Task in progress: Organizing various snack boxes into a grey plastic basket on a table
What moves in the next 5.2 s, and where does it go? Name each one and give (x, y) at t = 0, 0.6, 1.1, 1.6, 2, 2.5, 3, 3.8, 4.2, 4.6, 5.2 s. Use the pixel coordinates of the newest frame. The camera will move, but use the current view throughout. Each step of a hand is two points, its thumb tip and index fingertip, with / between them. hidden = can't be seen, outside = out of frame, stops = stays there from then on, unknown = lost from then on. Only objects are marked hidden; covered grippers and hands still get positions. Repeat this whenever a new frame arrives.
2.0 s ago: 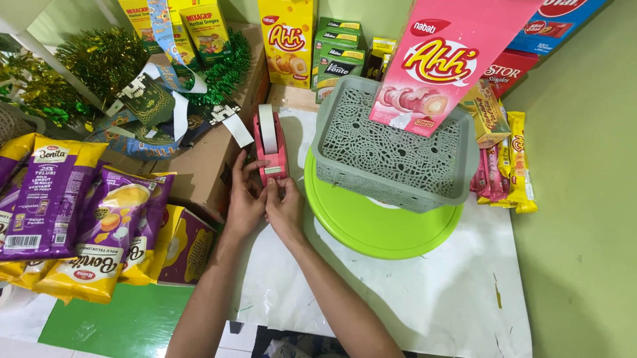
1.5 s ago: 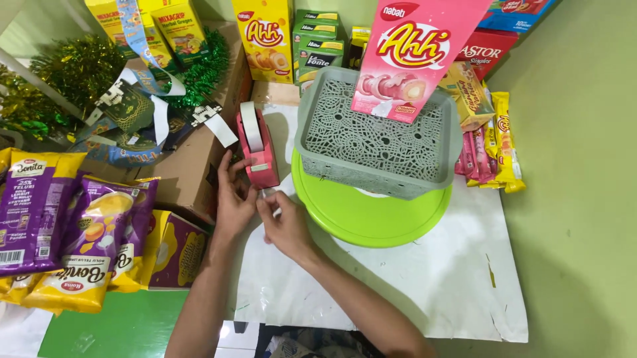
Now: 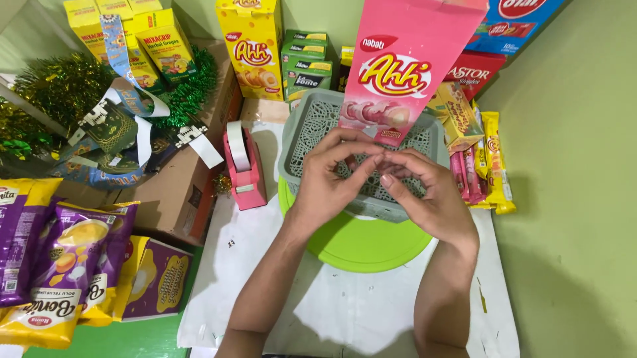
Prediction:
grey plastic basket: (362, 151) (362, 151) (365, 156) (372, 157) (377, 157) (371, 152) (370, 150) (354, 142) (357, 133) (352, 133) (358, 135)
pink Nabati Ahh box: (396, 72) (396, 72) (396, 71) (415, 71) (424, 74) (428, 78) (441, 88) (421, 87) (413, 84) (408, 84) (405, 87)
small piece of clear tape: (382, 159) (399, 165) (463, 130) (473, 131) (470, 123) (472, 121) hidden hidden hidden hidden (476, 138)
left hand: (379, 158)/(381, 148) (389, 183)/(389, 137) (359, 213)/(356, 200) (347, 184)/(343, 165) (351, 180)/(291, 132) (355, 175)/(294, 121) (323, 162)/(287, 115) (292, 154)/(273, 120) (285, 118)/(258, 95) (391, 187)/(332, 106) (360, 188)/(335, 106)
right hand: (382, 179)/(378, 157) (407, 159)/(410, 153) (466, 133)/(474, 123) (488, 135)/(491, 128) (482, 130)/(479, 127) (495, 128)/(478, 117) (494, 129)/(487, 123) (443, 126)/(469, 103) (429, 134)/(481, 104) (440, 138)/(478, 108) (490, 138)/(497, 133)

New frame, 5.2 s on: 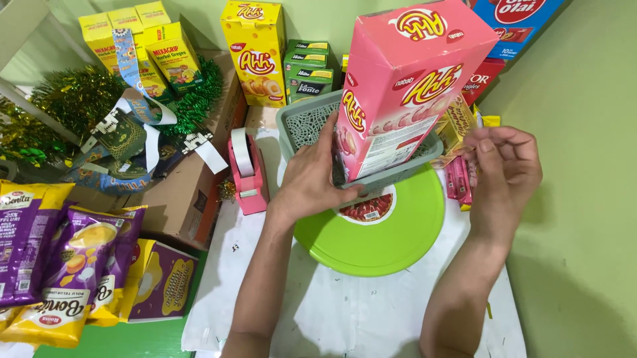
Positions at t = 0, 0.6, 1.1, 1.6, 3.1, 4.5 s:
small piece of clear tape: (472, 139) (390, 183) (386, 175) (386, 172) (379, 169) (376, 172)
right hand: (485, 139)/(492, 134) (395, 190)/(392, 177) (388, 181)/(404, 171) (387, 181)/(400, 175) (383, 173)/(395, 170) (376, 180)/(371, 172)

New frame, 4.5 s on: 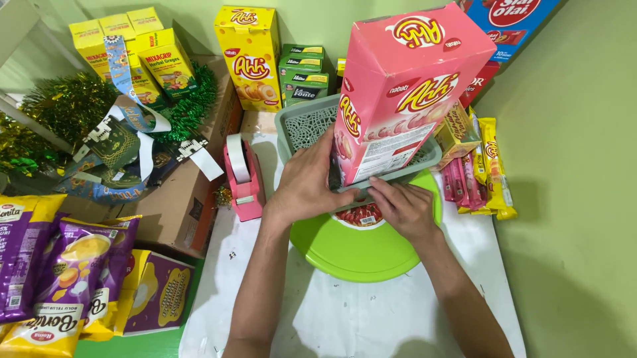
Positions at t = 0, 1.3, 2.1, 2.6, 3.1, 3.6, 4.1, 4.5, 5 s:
grey plastic basket: (358, 144) (357, 146) (354, 149) (344, 155) (347, 157) (346, 165) (343, 175) (347, 168) (351, 165)
pink Nabati Ahh box: (401, 96) (401, 98) (399, 99) (395, 99) (403, 98) (408, 96) (389, 90) (387, 81) (375, 73)
left hand: (356, 198)/(336, 121) (357, 199)/(337, 122) (358, 200)/(337, 123) (363, 201)/(295, 111) (283, 144)/(260, 117) (287, 182)/(282, 149) (288, 203)/(310, 179) (314, 204)/(321, 194) (353, 218)/(347, 204)
right hand: (372, 187)/(367, 178) (379, 186)/(370, 184) (390, 187)/(375, 184) (397, 187)/(383, 180) (405, 183)/(392, 171) (426, 170)/(416, 146) (488, 152)/(454, 134) (451, 151)/(425, 154) (448, 148)/(425, 155)

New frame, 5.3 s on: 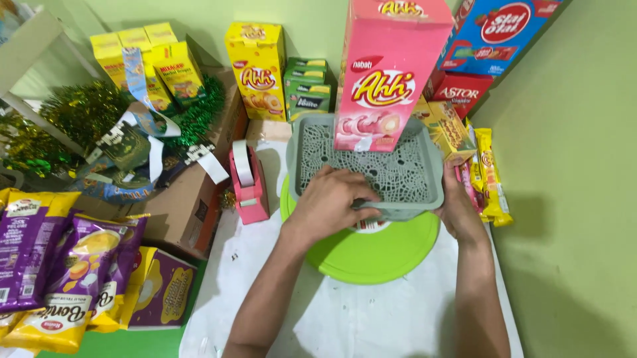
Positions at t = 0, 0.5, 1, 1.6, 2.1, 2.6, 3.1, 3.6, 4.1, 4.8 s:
left hand: (379, 216)/(376, 204) (290, 131)/(263, 116) (295, 138)/(283, 131) (301, 149)/(297, 134) (290, 142)/(288, 132) (207, 139)/(199, 127) (315, 156)/(305, 126) (343, 173)/(304, 121) (344, 161)/(321, 110) (338, 152)/(300, 101)
right hand: (447, 145)/(423, 153) (474, 144)/(454, 144) (441, 157)/(442, 144) (435, 162)/(429, 151) (430, 159)/(431, 150) (434, 155)/(448, 141) (433, 160)/(451, 143) (409, 171)/(450, 126) (391, 159)/(416, 113) (459, 139)/(482, 101)

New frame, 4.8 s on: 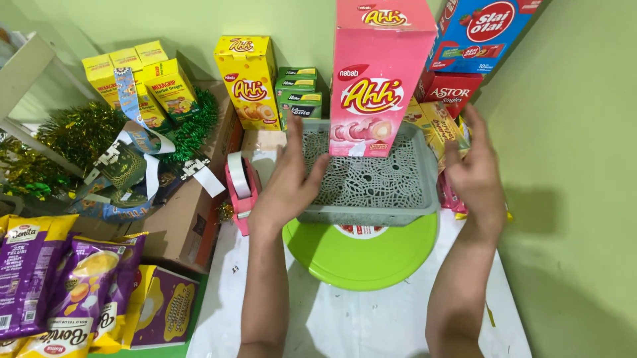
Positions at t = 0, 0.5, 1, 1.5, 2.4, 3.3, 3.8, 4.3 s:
yellow Gunung Satria tea box: (443, 132) (443, 130) (482, 130) (441, 141) (368, 178) (361, 177) (363, 175) (413, 196)
left hand: (328, 159)/(288, 112) (309, 162)/(283, 119) (316, 164)/(298, 128) (323, 178)/(305, 140) (340, 176)/(330, 135) (339, 168)/(328, 135) (339, 167)/(330, 136) (308, 170)/(302, 119)
right hand: (449, 139)/(469, 101) (438, 155)/(458, 133) (495, 163)/(523, 141) (439, 173)/(470, 145) (413, 191)/(430, 156) (395, 197)/(413, 156) (397, 196)/(414, 156) (464, 207)/(450, 173)

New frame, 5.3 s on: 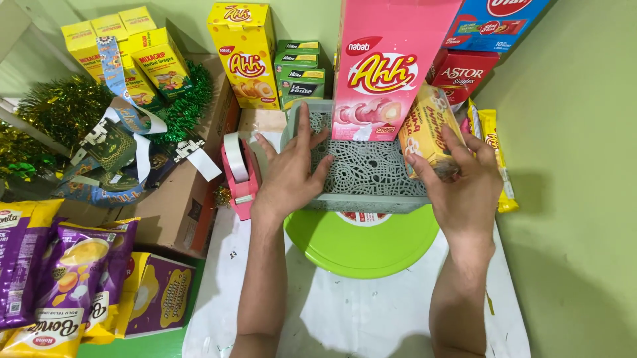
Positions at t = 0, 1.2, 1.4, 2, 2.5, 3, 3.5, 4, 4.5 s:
yellow Gunung Satria tea box: (431, 134) (422, 137) (422, 140) (425, 144) (412, 151) (411, 154) stops
left hand: (332, 158)/(300, 105) (329, 154)/(304, 103) (326, 154)/(302, 105) (311, 173)/(286, 121) (282, 146)/(257, 101) (379, 172)/(368, 132) (384, 194)/(395, 145) (385, 185)/(401, 154) (383, 188)/(395, 156)
right hand: (412, 159)/(446, 130) (396, 178)/(427, 140) (450, 153)/(464, 123) (490, 125)/(461, 119) (473, 126)/(439, 125) (465, 118)/(440, 104) (455, 121)/(443, 110) (449, 124)/(437, 106) (447, 126)/(433, 111)

